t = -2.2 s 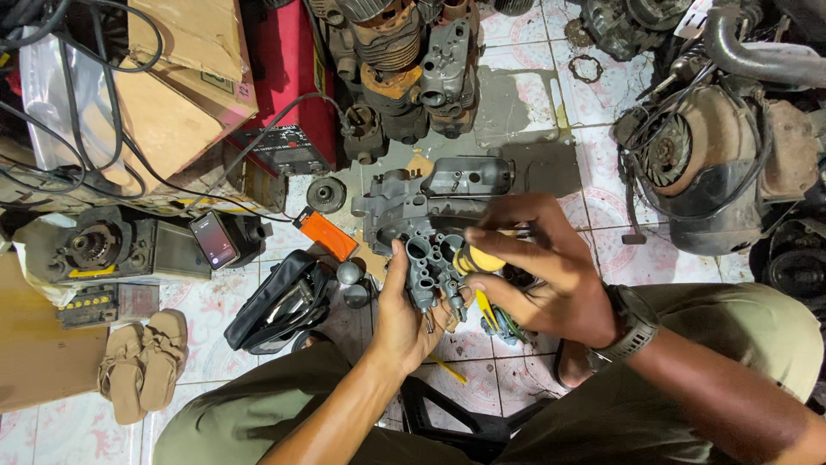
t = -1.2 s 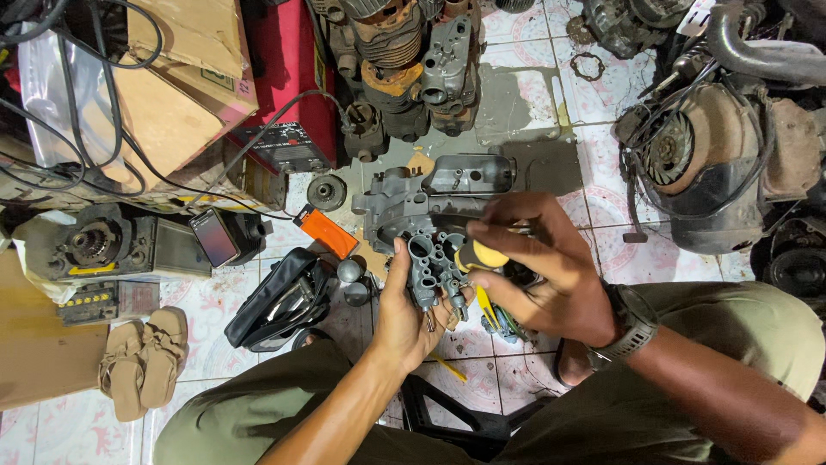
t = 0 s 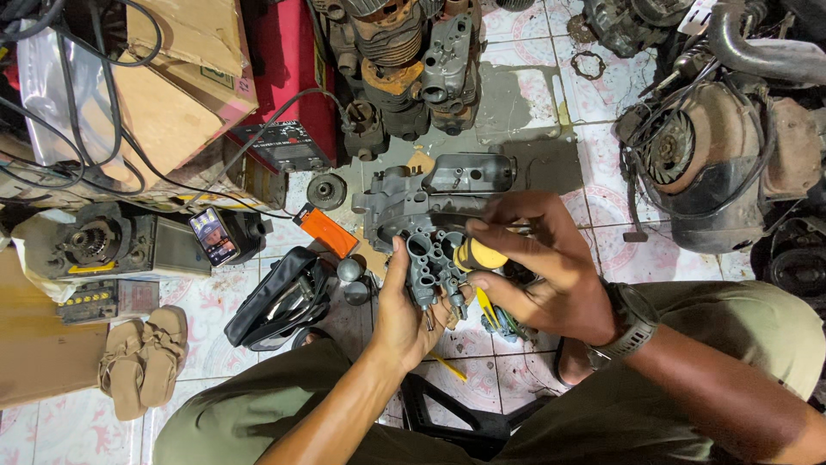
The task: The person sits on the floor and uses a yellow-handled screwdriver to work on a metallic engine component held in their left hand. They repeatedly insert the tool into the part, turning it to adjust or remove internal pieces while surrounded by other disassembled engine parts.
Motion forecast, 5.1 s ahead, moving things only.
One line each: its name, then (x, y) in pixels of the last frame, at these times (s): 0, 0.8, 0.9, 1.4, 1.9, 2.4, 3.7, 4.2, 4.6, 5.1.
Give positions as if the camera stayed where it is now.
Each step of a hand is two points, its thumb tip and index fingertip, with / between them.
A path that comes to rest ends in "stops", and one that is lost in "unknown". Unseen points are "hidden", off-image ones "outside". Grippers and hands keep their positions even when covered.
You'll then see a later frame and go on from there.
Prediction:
grey metal carburetor body: (435, 265) (433, 264) (432, 263) (432, 263) (432, 264) (432, 266) (474, 294) (436, 274) (411, 272) (395, 279)
yellow and black screwdriver: (479, 252) (483, 250) (481, 245) (479, 252) (479, 252) (475, 247) (491, 245) (488, 259) (475, 258) (472, 286)
left hand: (400, 243)/(449, 239) (397, 239)/(444, 235) (397, 237)/(448, 231) (396, 239)/(449, 230) (398, 240)/(446, 233) (397, 240)/(445, 235) (512, 323)/(482, 254) (434, 270)/(434, 240) (363, 269)/(393, 254) (353, 258)/(400, 250)
right hand: (473, 279)/(473, 226) (483, 272)/(487, 209) (494, 267)/(490, 204) (464, 292)/(475, 217) (470, 278)/(481, 219) (466, 271)/(484, 213) (494, 246)/(468, 259) (498, 243)/(473, 249) (475, 258)/(474, 266) (461, 289)/(458, 297)

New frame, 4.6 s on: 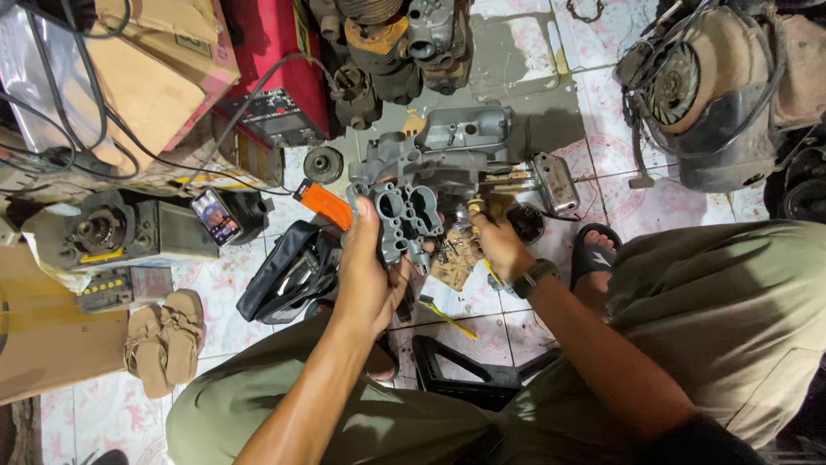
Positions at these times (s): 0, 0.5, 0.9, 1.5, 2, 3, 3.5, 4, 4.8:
grey metal carburetor body: (403, 218) (386, 223) (382, 219) (394, 223) (389, 225) (404, 232) (396, 223) (381, 211) (367, 210)
yellow and black screwdriver: (474, 211) (476, 245) (474, 239) (475, 201) (519, 207) (522, 224) (501, 239) (476, 253) (458, 265)
left hand: (353, 217)/(384, 203) (341, 204)/(389, 195) (335, 199)/(389, 189) (347, 199)/(409, 188) (338, 200)/(394, 179) (355, 212)/(405, 181) (345, 204)/(406, 182) (321, 202)/(402, 174) (320, 196)/(364, 176)
right hand: (474, 210)/(473, 219) (465, 249)/(463, 257) (459, 242)/(462, 247) (484, 184)/(478, 198) (514, 213)/(515, 189) (533, 232)/(532, 218) (511, 249)/(513, 230) (501, 259)/(466, 238) (460, 275)/(446, 250)

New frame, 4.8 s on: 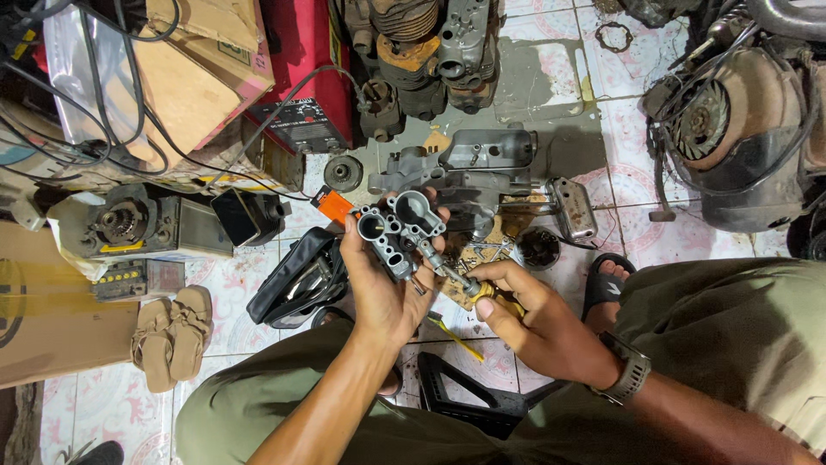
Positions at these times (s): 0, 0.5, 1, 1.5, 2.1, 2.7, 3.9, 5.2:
grey metal carburetor body: (398, 231) (393, 230) (391, 237) (387, 234) (381, 230) (380, 230) (391, 225) (391, 225)
yellow and black screwdriver: (483, 293) (475, 292) (474, 291) (471, 291) (466, 281) stops
left hand: (352, 214)/(396, 197) (347, 220)/(385, 197) (344, 221)/(387, 201) (343, 219)/(381, 197) (329, 214)/(374, 190) (331, 212)/(377, 188) (329, 211)/(397, 183) (328, 209)/(397, 183)
right hand: (484, 304)/(471, 276) (474, 301)/(464, 278) (463, 301)/(456, 279) (455, 295)/(450, 277) (464, 295)/(450, 265) (458, 306)/(454, 268) (481, 285)/(460, 276) (467, 302)/(463, 269)

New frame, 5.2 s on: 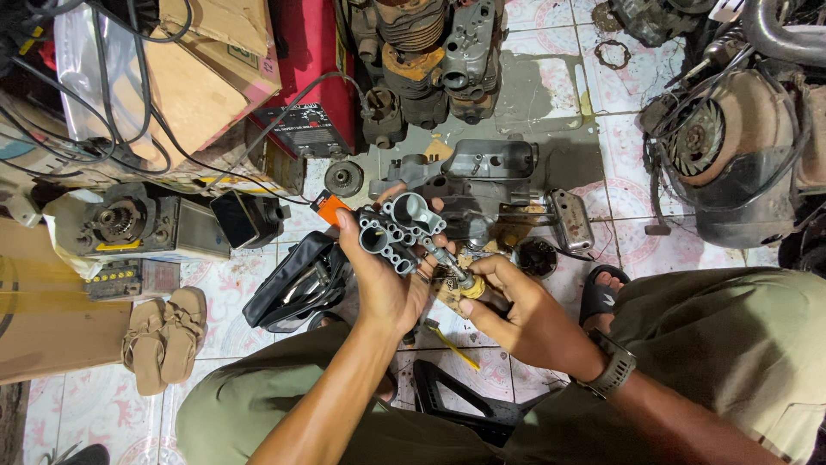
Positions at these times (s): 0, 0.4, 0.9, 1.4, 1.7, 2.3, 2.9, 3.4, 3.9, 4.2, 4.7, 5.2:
grey metal carburetor body: (398, 231) (398, 228) (402, 229) (400, 230) (400, 229) (408, 228) (407, 227) (404, 228) (402, 229) (422, 242) (444, 257) (457, 268)
yellow and black screwdriver: (476, 288) (487, 282) (487, 282) (486, 282) (485, 281) (491, 277) (502, 279) (496, 279) (511, 277) (539, 261) (551, 255) (553, 265)
left hand: (337, 213)/(404, 190) (336, 209)/(411, 187) (341, 207)/(417, 189) (340, 208)/(413, 189) (341, 208)/(413, 190) (347, 207)/(429, 191) (345, 208)/(436, 197) (342, 211)/(435, 201) (338, 219)/(418, 199) (372, 228)/(432, 217) (397, 240)/(458, 232) (422, 256)/(455, 256)
right hand: (471, 309)/(468, 277) (474, 298)/(467, 274) (478, 297)/(470, 271) (473, 299)/(472, 270) (476, 293)/(466, 267) (482, 290)/(473, 265) (481, 292)/(475, 265) (486, 292)/(478, 270) (498, 290)/(506, 256) (525, 269)/(528, 238) (547, 267)/(563, 230) (540, 276)/(569, 246)

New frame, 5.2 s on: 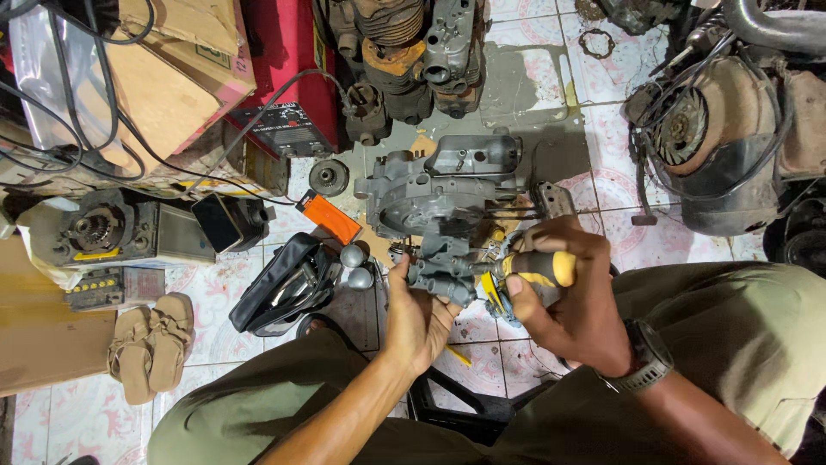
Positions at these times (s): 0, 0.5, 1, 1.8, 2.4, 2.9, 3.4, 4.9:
yellow and black screwdriver: (530, 267) (519, 300) (500, 303) (507, 297) (502, 300) (499, 295) (499, 288) (500, 284)
left hand: (404, 258)/(438, 256) (415, 252)/(459, 260) (413, 256)/(450, 258) stops
right hand: (518, 279)/(546, 248) (502, 314)/(525, 286) (497, 323)/(511, 300) (498, 310)/(515, 276) (490, 324)/(498, 290) (495, 319)/(505, 278) (509, 314)/(509, 261) (511, 312)/(513, 259)

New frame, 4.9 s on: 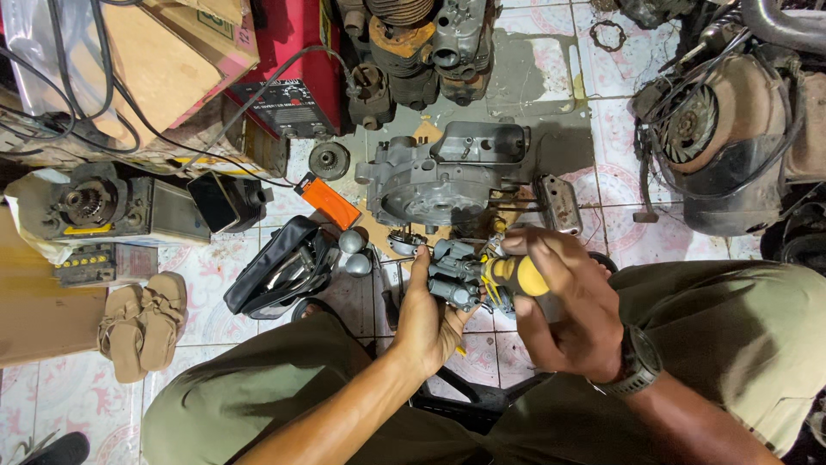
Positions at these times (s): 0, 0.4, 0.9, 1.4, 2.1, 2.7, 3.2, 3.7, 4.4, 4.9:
yellow and black screwdriver: (516, 274) (517, 277) (513, 281) (520, 281) (519, 279) (521, 276) (522, 276) (522, 276) (516, 274) (533, 269)
right hand: (526, 303)/(532, 249) (525, 301)/(528, 247) (502, 302)/(518, 261) (504, 303)/(505, 257) (510, 298)/(528, 253) (508, 295)/(532, 249) (503, 296)/(529, 249) (498, 291)/(510, 244) (506, 289)/(511, 251) (538, 291)/(559, 263)

